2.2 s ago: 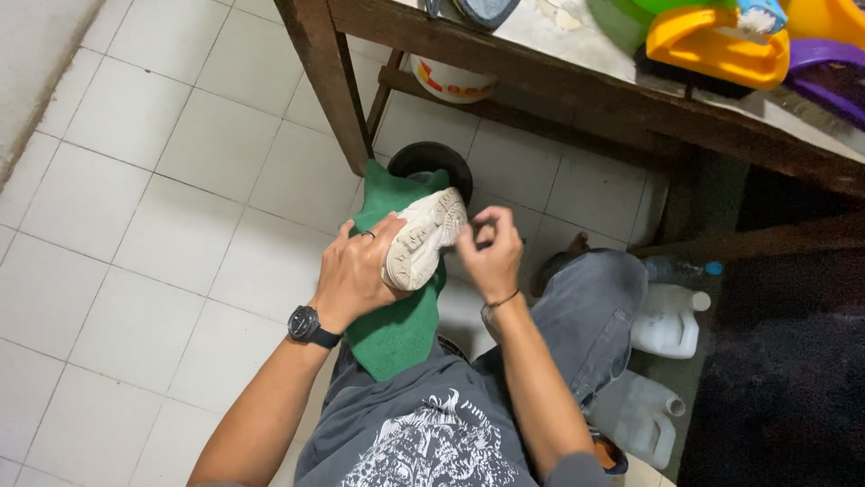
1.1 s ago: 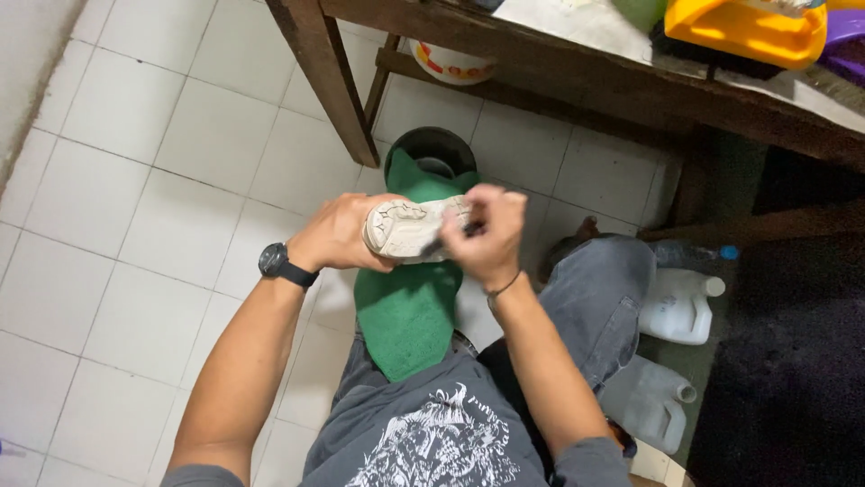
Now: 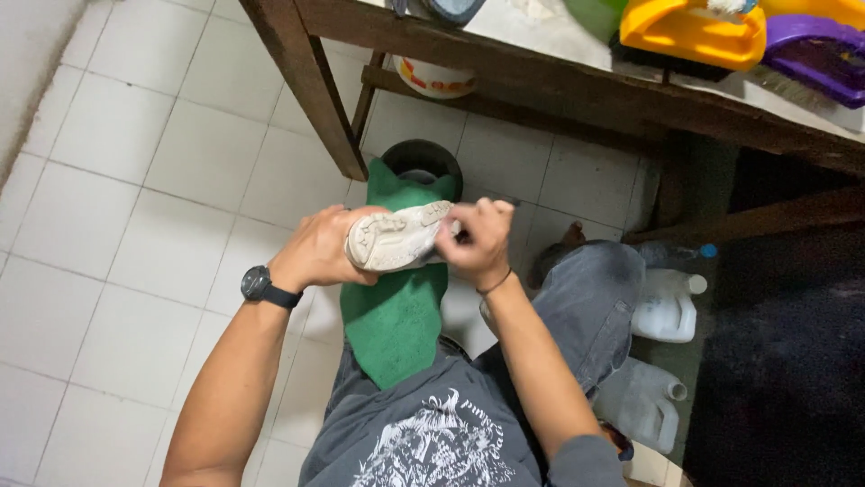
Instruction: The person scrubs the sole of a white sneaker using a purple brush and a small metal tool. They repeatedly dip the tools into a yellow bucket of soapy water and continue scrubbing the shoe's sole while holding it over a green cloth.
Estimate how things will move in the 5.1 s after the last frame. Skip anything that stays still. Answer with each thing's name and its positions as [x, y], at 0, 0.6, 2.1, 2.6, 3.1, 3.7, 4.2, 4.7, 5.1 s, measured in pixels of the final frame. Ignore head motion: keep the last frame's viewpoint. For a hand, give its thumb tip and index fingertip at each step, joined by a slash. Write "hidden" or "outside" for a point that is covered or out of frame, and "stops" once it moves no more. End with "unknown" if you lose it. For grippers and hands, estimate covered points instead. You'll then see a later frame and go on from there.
white sneaker: [400, 238] [403, 247] [426, 236] [423, 238] [415, 238] [428, 239] stops
small black-handled brush: [451, 234] [466, 217] outside [688, 122] [472, 192] [476, 182] [474, 180] [473, 186] [468, 186]
left hand: [380, 285]/[389, 218] [377, 300]/[382, 235] [429, 294]/[392, 221] [419, 298]/[398, 222] [420, 300]/[392, 229] [428, 298]/[401, 230] [432, 299]/[406, 229] stops
right hand: [457, 212]/[462, 207] [459, 209]/[466, 206] outside [712, 127]/[699, 132] [462, 192]/[476, 193] [471, 178]/[480, 180] [469, 174]/[481, 177] stops

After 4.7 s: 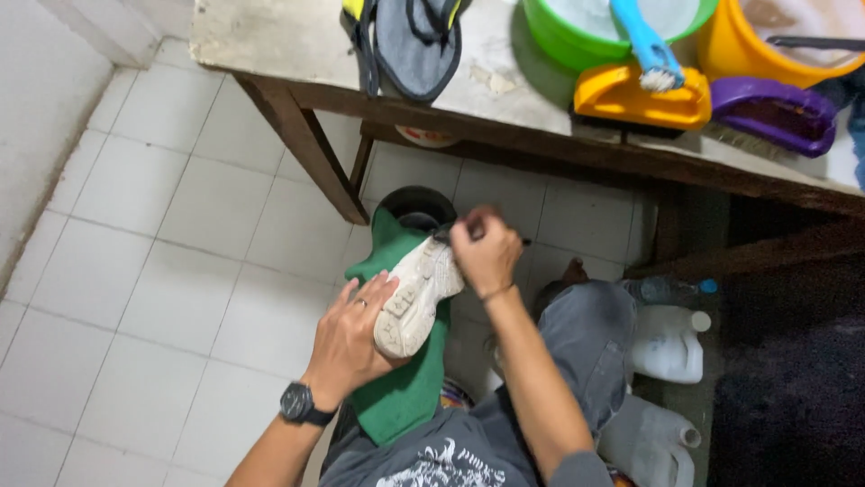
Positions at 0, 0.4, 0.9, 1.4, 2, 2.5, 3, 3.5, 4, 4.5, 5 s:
white sneaker: [416, 296] [417, 291] [411, 295] [388, 280] [372, 271] [373, 273] [365, 274] [367, 270] [370, 272] [363, 263] [355, 264]
small black-handled brush: [462, 235] [458, 235] [458, 249] [445, 269] [458, 264] [460, 278] [465, 276] [477, 266] [490, 263] [488, 255] [480, 259]
left hand: [420, 353]/[398, 281] [423, 350]/[398, 277] [406, 352]/[389, 277] [361, 336]/[368, 265] [344, 317]/[355, 246] [341, 322]/[356, 251] [332, 319]/[351, 248] [330, 313]/[348, 249] [333, 313]/[352, 249] [324, 306]/[339, 241] [324, 309]/[332, 244]
right hand: [457, 224]/[467, 226] [458, 222]/[471, 221] [456, 229]/[462, 226] [444, 250]/[452, 246] [457, 243]/[460, 242] [458, 253]/[463, 253] [451, 262]/[462, 261] [465, 255]/[474, 255] [470, 248]/[479, 247] [479, 246]/[488, 240] [474, 252]/[483, 246]

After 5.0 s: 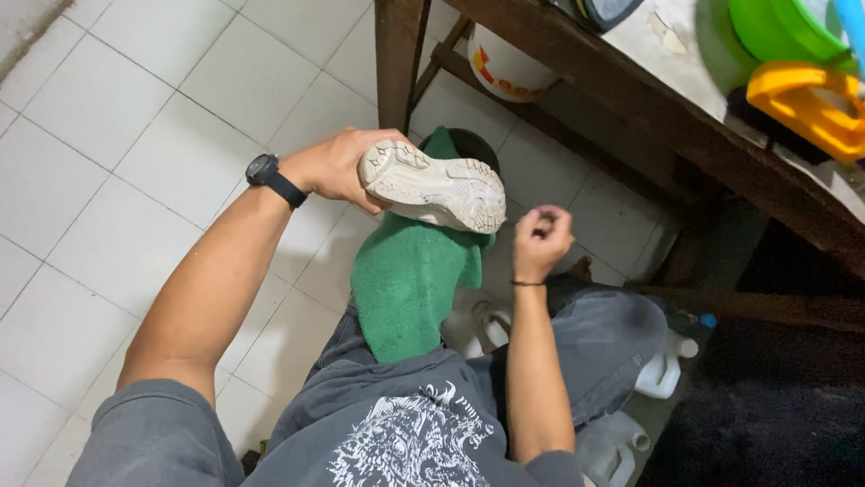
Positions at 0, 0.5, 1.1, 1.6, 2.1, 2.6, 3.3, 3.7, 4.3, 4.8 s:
white sneaker: [432, 187] [435, 192] [431, 166] [436, 170] [458, 176] [453, 174] [445, 175] [442, 171] [417, 167] [415, 164]
small black-handled brush: [535, 227] [533, 237] [515, 246] [504, 258] [545, 209] [529, 203] [490, 235] [517, 210] [520, 234] [506, 240]
left hand: [387, 220]/[415, 158] [387, 220]/[415, 161] [385, 173]/[413, 113] [372, 65]/[425, 98] [445, 83]/[422, 102] [447, 93]/[429, 100] [436, 83]/[413, 103] [427, 83]/[413, 107] [387, 86]/[405, 98] [385, 95]/[405, 100]
right hand: [531, 219]/[544, 215] [531, 218]/[543, 217] [509, 219]/[521, 221] [506, 233]/[518, 234] [535, 195]/[541, 204] [527, 191]/[537, 188] [511, 202]/[514, 214] [516, 198]/[524, 201] [509, 215]/[519, 216] [500, 225]/[509, 225]

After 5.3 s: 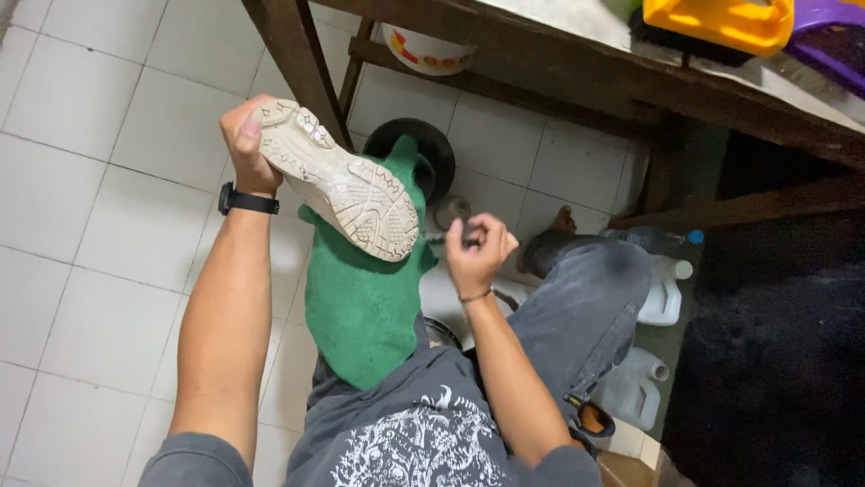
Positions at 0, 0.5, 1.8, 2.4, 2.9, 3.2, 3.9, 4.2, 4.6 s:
white sneaker: [338, 181] [339, 173] [377, 180] [388, 186] [393, 181] [391, 183] [379, 171] [385, 178] [385, 182]
small black-handled brush: [462, 239] [440, 245] [499, 192] [458, 209] [489, 151] [453, 184] [415, 205] [437, 173] [458, 156]
left hand: [263, 113]/[297, 115] [264, 110]/[297, 116] [319, 116]/[339, 116] [343, 122]/[355, 118] [347, 120]/[357, 117] [348, 118]/[357, 119] [351, 119]/[356, 112] [348, 120]/[351, 114] [343, 119]/[346, 115]
right hand: [460, 217]/[473, 219] [448, 219]/[456, 224] [483, 179]/[497, 166] [451, 174]/[461, 168] [466, 146]/[477, 133] [441, 163]/[455, 142] [422, 175]/[426, 165] [440, 155]/[444, 143] [443, 135]/[453, 126]

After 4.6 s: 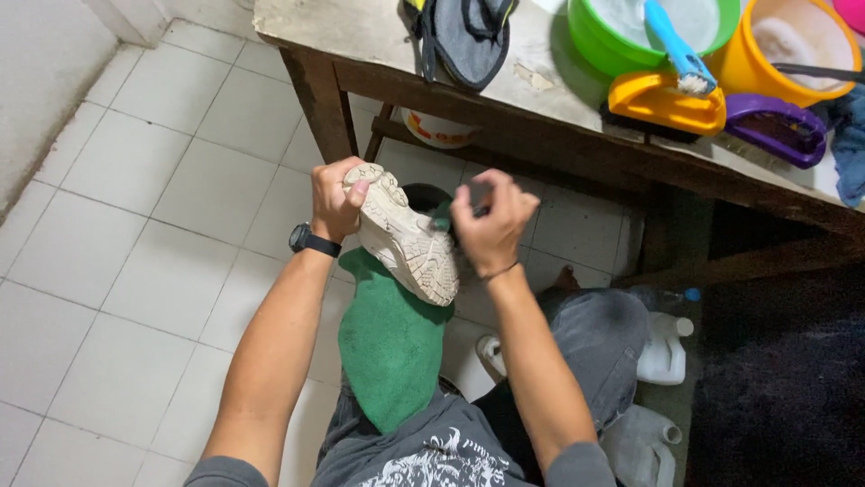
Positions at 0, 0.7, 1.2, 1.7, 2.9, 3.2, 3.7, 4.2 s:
small black-handled brush: [466, 214] [432, 218] [426, 223] [459, 228] [420, 273] [419, 275] [400, 272] [422, 282]
left hand: [372, 183]/[373, 180] [383, 187]/[382, 184] [390, 189]/[383, 190] [392, 192]/[387, 187] [406, 207]/[388, 192] [407, 208]/[388, 193] [410, 209]/[388, 193] [402, 208]/[385, 194]
right hand: [454, 197]/[462, 190] [429, 187]/[434, 180] [427, 187]/[432, 183] [444, 207]/[454, 202] [420, 240]/[427, 243] [412, 242]/[419, 242] [416, 239]/[420, 246] [430, 250]/[425, 240]

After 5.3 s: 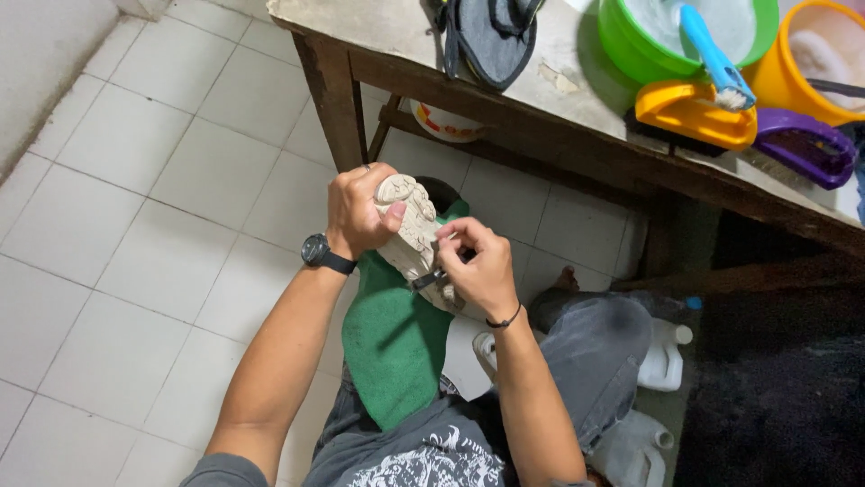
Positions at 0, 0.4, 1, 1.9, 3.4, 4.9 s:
white sneaker: [414, 238] [427, 240] [433, 235] [442, 246] [428, 247] [454, 250]
small black-handled brush: [435, 275] [474, 221] [480, 216] [483, 230] [473, 266] [817, 50]
left hand: [411, 202]/[395, 187] [413, 203]/[399, 187] [414, 201]/[403, 185] [420, 200]/[421, 191] [413, 191]/[400, 189] [448, 275]/[415, 204]
right hand: [440, 241]/[438, 235] [481, 204]/[489, 218] [480, 207]/[494, 230] [477, 204]/[488, 232] [472, 237]/[488, 255] outside

